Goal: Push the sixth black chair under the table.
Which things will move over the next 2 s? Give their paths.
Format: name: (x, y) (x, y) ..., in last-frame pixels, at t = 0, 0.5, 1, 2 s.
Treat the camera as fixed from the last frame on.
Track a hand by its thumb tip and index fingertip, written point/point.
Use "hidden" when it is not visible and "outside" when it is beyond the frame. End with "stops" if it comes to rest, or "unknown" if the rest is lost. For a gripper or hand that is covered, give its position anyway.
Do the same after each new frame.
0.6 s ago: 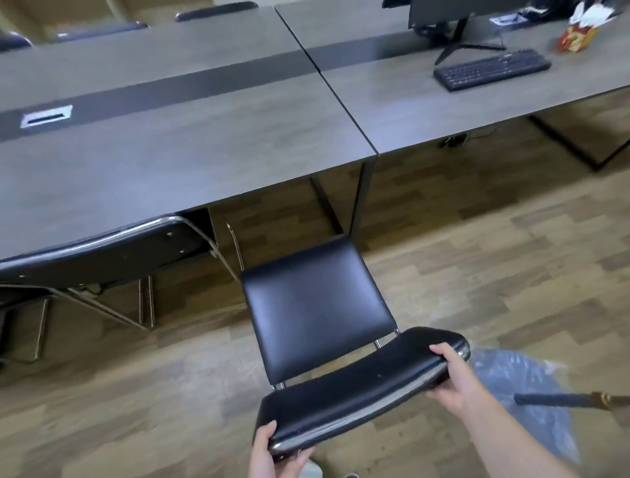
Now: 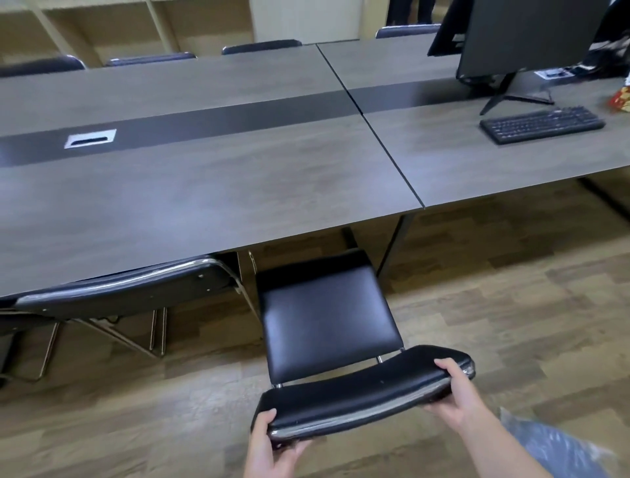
black chair with chrome frame: (345, 347) (329, 292) (336, 255) (328, 238)
left hand: (284, 408)/(288, 401) (271, 324)/(274, 331) (271, 267)/(274, 275) (265, 234)/(266, 241)
right hand: (427, 361)/(425, 365) (395, 292)/(395, 297) (378, 234)/(382, 251) (368, 218)/(372, 226)

